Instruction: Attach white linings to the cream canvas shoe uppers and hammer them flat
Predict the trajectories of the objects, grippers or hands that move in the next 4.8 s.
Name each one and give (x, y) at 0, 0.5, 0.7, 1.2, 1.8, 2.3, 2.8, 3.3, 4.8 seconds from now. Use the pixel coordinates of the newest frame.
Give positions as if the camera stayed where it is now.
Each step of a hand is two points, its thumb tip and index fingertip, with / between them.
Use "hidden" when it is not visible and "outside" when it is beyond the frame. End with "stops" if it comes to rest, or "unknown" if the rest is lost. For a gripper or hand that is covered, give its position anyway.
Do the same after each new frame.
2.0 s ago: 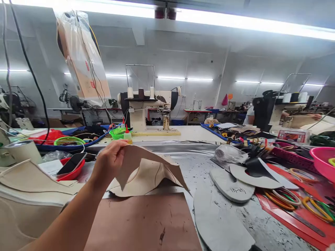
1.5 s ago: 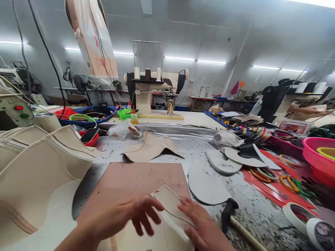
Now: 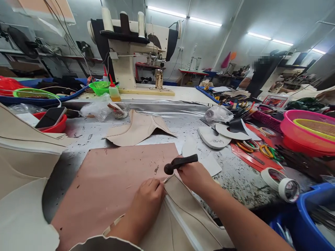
cream canvas shoe upper: (173, 223) (166, 229) (165, 229) (160, 236) (158, 237) (160, 239) (163, 243) (149, 245) (145, 249)
hammer with wooden handle: (183, 165) (178, 175) (178, 171) (174, 178) (172, 181) (173, 178) (170, 183) (170, 177) (153, 199)
left hand: (162, 187)/(164, 190) (155, 188)/(158, 189) (155, 188)/(159, 193) (151, 190)/(154, 193) (150, 191)/(155, 199) (147, 193)/(154, 199) (147, 212)/(156, 211) (132, 207)/(136, 212) (127, 214)/(130, 216)
right hand: (180, 170)/(176, 171) (180, 179)/(175, 182) (178, 173)/(172, 172) (176, 181)/(170, 181) (173, 180)/(167, 180) (173, 179)/(166, 179) (168, 184)/(163, 185) (172, 181)/(164, 180) (157, 200)/(150, 197)

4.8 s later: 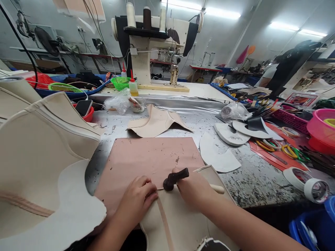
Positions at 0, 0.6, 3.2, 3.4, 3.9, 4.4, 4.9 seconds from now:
cream canvas shoe upper: (175, 220) (175, 222) (171, 164) (178, 163) (170, 165) (168, 151) (166, 137)
hammer with wooden handle: (181, 179) (178, 175) (276, 191) (289, 192) stops
white U-shaped lining: (217, 156) (217, 156) (217, 156) (217, 156) (217, 156) (228, 157) (262, 147)
left hand: (156, 190)/(158, 192) (153, 195)/(158, 199) (141, 151)/(146, 144) (184, 197)/(181, 162) (168, 208)/(178, 188) unknown
right hand: (182, 181)/(175, 179) (178, 179)/(172, 179) (263, 181)/(260, 176) (228, 169)/(227, 164) (204, 140)/(201, 130) (217, 177)/(211, 164) (265, 146)/(258, 145)

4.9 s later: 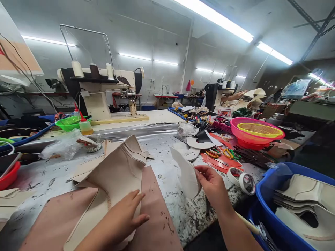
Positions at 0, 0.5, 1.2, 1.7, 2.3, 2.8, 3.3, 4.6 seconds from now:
cream canvas shoe upper: (115, 185) (111, 206) stops
white U-shaped lining: (187, 176) (159, 207) (141, 235) (141, 235) (145, 235) (142, 238) (144, 242) (265, 212)
white U-shaped lining: hidden hidden hidden hidden hidden hidden outside (175, 191)
left hand: (146, 214)/(146, 195) (172, 209)/(164, 222) (158, 235)/(157, 239) (161, 241)/(152, 247) (159, 248)/outside (157, 250)/outside outside (187, 208)/(181, 202)
right hand: (195, 171)/(193, 169) (173, 221)/(169, 210) (162, 248)/(161, 237) outside/(160, 244) (166, 246)/(164, 250) (164, 248)/outside (164, 243)/(167, 249) (207, 218)/(207, 222)

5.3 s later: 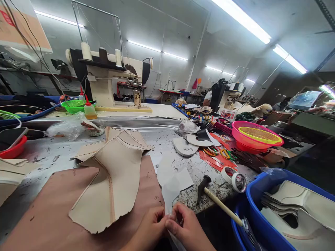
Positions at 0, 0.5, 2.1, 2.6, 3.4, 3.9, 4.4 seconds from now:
white U-shaped lining: (171, 206) (166, 216) (187, 231) (121, 220) (108, 232) (111, 229) (111, 230)
left hand: (173, 214)/(166, 224) (160, 219)/(160, 218) unknown
right hand: (167, 217)/(176, 223) (171, 219)/(163, 220) (186, 230)/(176, 213) (135, 197)/(131, 186) (123, 216)/(125, 209) (127, 214)/(131, 203) (126, 213)/(128, 200)

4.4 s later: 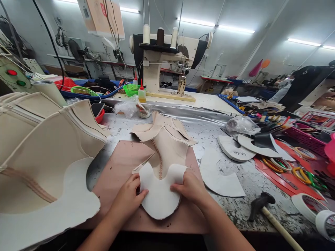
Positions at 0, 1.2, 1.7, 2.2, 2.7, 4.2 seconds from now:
white U-shaped lining: (161, 194) (160, 184) (163, 177) (164, 178) (162, 191) (162, 191)
left hand: (146, 188)/(150, 182) (175, 240)/(175, 194) (178, 204)/(174, 196) (177, 195)/(183, 180) (173, 204)/(172, 183) (154, 181)/(154, 167)
right hand: (173, 187)/(172, 176) (176, 177)/(174, 171) (178, 176)/(175, 166) (181, 158)/(175, 152) (168, 180)/(168, 162) outside/(139, 222)

